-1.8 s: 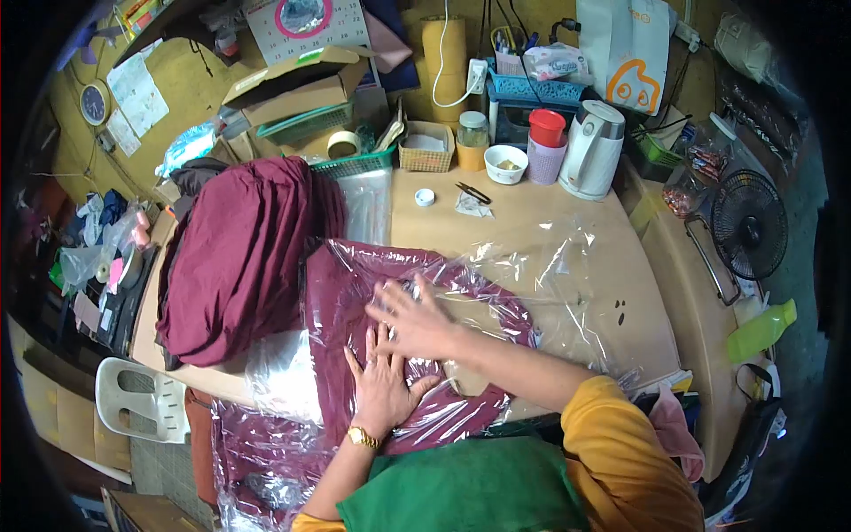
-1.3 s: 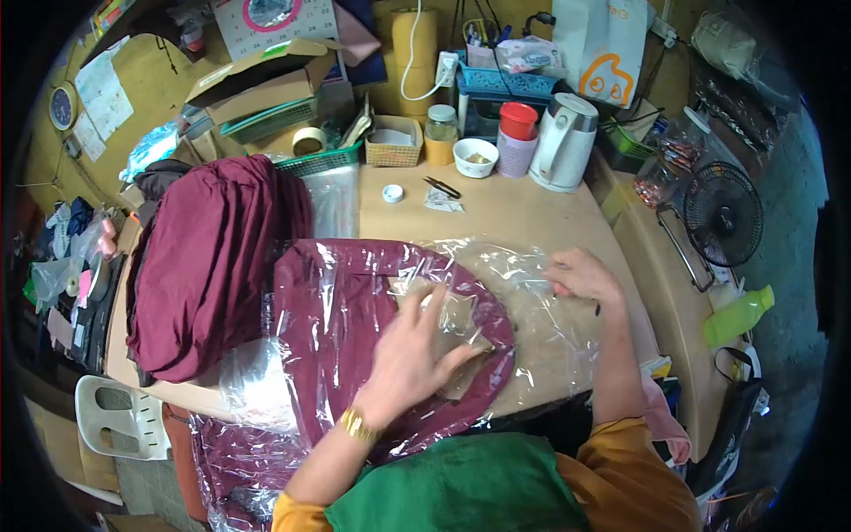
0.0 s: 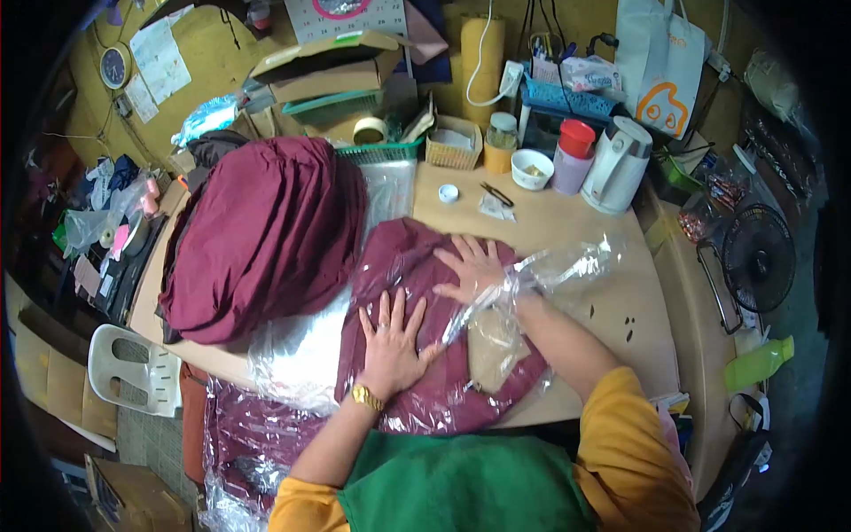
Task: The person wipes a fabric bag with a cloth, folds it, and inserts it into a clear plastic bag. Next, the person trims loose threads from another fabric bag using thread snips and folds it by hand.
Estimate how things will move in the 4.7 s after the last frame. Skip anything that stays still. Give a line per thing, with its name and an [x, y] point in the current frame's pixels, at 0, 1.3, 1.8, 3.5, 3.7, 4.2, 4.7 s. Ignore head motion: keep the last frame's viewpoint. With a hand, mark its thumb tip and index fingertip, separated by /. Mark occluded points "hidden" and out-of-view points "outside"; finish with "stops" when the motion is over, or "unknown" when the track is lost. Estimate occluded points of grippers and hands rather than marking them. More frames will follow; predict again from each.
maroon fabric shoulder bag: [415, 326] [421, 326] hidden [369, 255] [386, 320] [410, 360] [402, 356]
clear plastic bag: [459, 319] [484, 327] hidden [429, 212] [464, 311] [476, 334] [463, 323]
left hand: [442, 346]/[421, 299] [419, 260]/[400, 230] unknown
right hand: [438, 291]/[441, 249] [586, 261]/[578, 251] [676, 312]/[683, 298] outside [631, 156]/[641, 150] [540, 241]/[543, 253] [617, 257]/[619, 251]

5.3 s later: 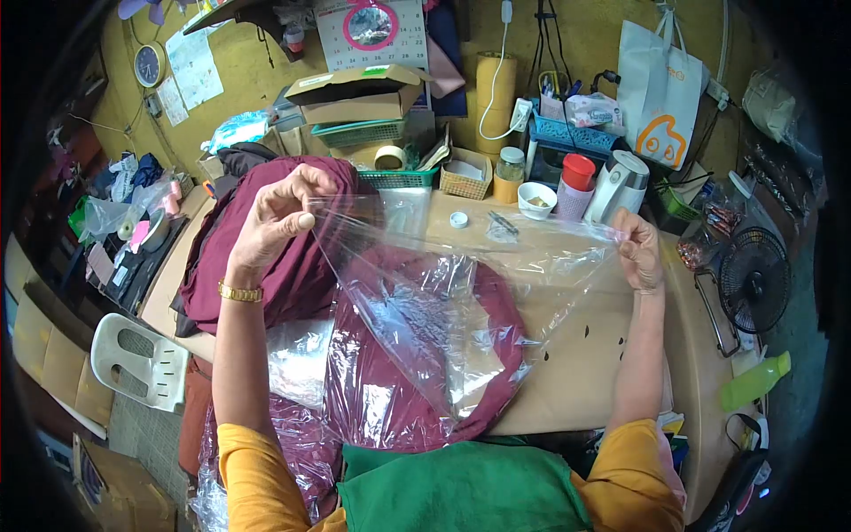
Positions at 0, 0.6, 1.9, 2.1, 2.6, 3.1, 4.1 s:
clear plastic bag: [445, 313] [448, 348] [452, 357] [454, 357] [455, 357] [454, 350] [452, 344]
left hand: [316, 225]/[309, 218] [486, 300]/[477, 227] [469, 310]/[482, 304] [475, 314]/[485, 309] [477, 313]/[481, 308] [474, 315]/[466, 307] [459, 333]/[450, 304]
right hand: [619, 253]/[622, 246] [469, 285]/[474, 275] [501, 270]/[459, 278] [507, 273]/[466, 274] [504, 279]/[462, 282] [486, 284]/[486, 267] [503, 293]/[494, 298]

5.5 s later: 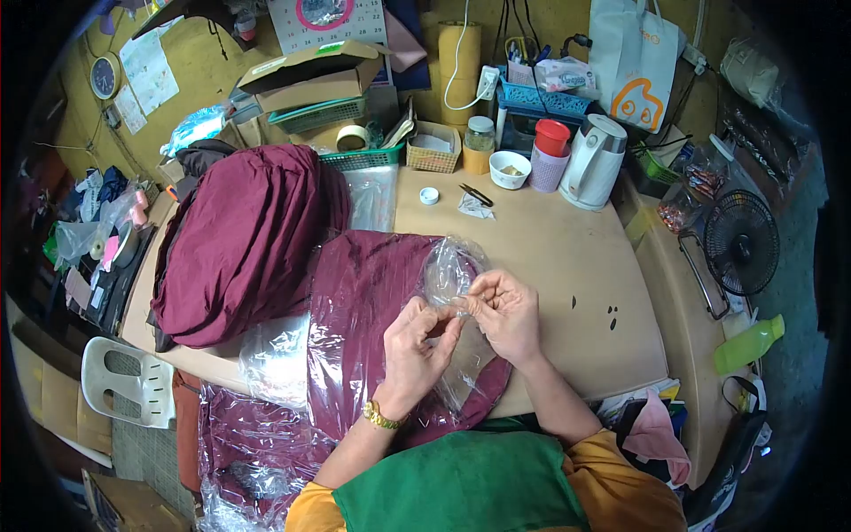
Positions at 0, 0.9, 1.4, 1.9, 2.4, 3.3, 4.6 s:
maroon fabric shoulder bag: [372, 335] [377, 335] [377, 333] [404, 333] stops
clear plastic bag: [425, 332] [430, 334] [429, 335] [455, 321] [451, 320] [437, 321] [461, 325]
left hand: [453, 319]/[452, 312] [464, 326]/[462, 301] [472, 325]/[465, 318] [418, 331]/[392, 291] [411, 337]/[388, 305] stops
right hand: [462, 299]/[468, 292] [476, 316]/[473, 323] [477, 313]/[475, 316] [588, 272]/[582, 279] [537, 318]/[553, 317] [513, 293]/[501, 283] [631, 289]/[635, 280]

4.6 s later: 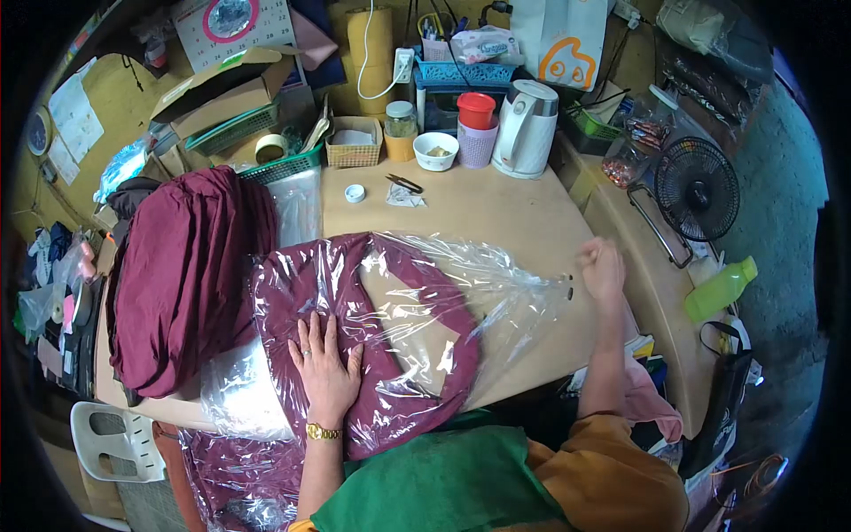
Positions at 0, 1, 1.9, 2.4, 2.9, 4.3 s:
maroon fabric shoulder bag: [343, 346] [333, 346] [427, 305] [441, 311] hidden outside
clear plastic bag: [406, 326] [392, 324] [346, 310] [370, 332] [345, 346] [201, 507]
left hand: [357, 347]/[328, 317] [355, 346]/[326, 318] [195, 342]/[195, 321] [224, 393]/[214, 382] [219, 342]/[222, 351] outside
right hand: [583, 255]/[587, 245] [517, 242]/[516, 220] [508, 274]/[513, 238] [438, 297]/[439, 268] unknown

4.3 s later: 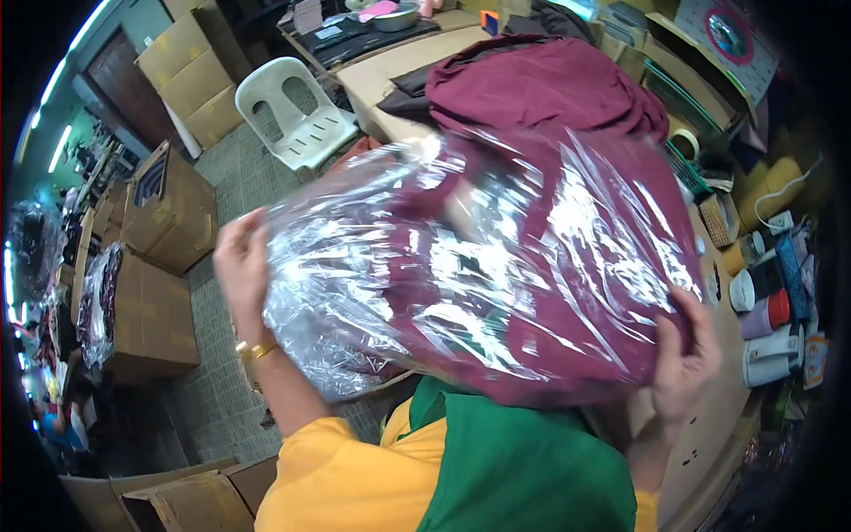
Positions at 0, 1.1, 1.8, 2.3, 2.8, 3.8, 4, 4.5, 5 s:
maroon fabric shoulder bag: [565, 266] [397, 269] [416, 264] stops
clear plastic bag: [472, 266] [353, 276] [376, 280] stops
black thread snips: hidden hidden [719, 274] [729, 279] [744, 288] [707, 351] [703, 350] [709, 338] [688, 280]
maroon fabric bag with black lining: hidden [545, 93] [563, 105] [573, 70] [603, 295] [604, 320] [611, 328] [624, 342] [639, 381]
left hand: [264, 232]/[262, 212] [384, 242]/[366, 212] [549, 129]/[542, 107] [604, 24]/[596, 27] [659, 412]/[660, 398] [649, 150]/[655, 139] [666, 243]/[685, 233] [605, 380]/[629, 337] [615, 443]/[634, 428]
right hand: [656, 320]/[671, 288] [409, 356]/[406, 313] [715, 289]/[718, 282] [728, 251]/[725, 263] [730, 297]/[726, 293] [689, 353]/[683, 355] [687, 354]/[685, 352] [683, 347]/[695, 342] [672, 283]/[672, 278]

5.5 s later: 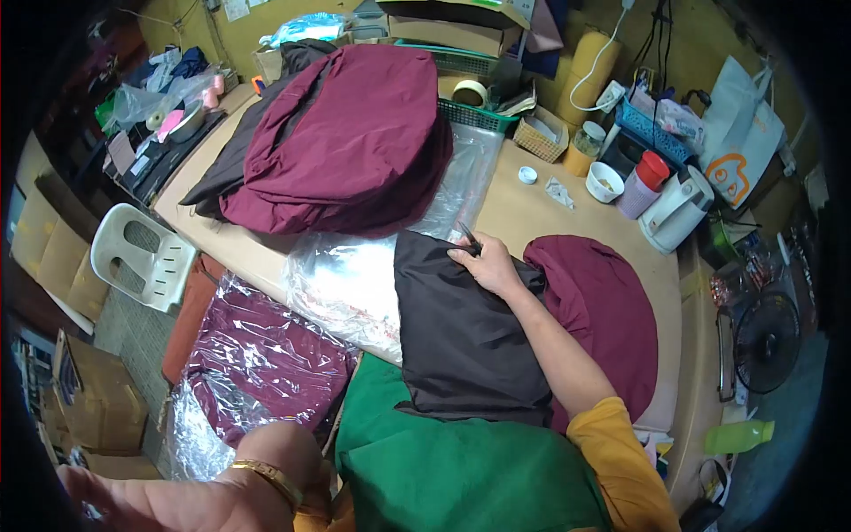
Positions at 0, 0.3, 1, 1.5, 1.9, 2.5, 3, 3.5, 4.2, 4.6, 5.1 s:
black thread snips: [471, 241] [461, 234] [482, 230] [482, 246] [504, 242] [513, 246] [546, 236] [507, 261] [475, 242] [465, 236] [512, 216]
maroon fabric bag with black lining: [525, 332] [526, 331] [525, 326] [523, 327] [526, 327] [532, 326] [543, 321] [531, 332] stops
right hand: [451, 254]/[461, 246] [448, 243]/[458, 239] [453, 248]/[455, 232] [463, 256]/[464, 252] [485, 253]/[486, 253] [486, 255]/[497, 260] [518, 241]/[530, 252] [481, 272]/[489, 269] [481, 262]/[493, 232] [475, 252]/[481, 234] [485, 226]/[497, 204]

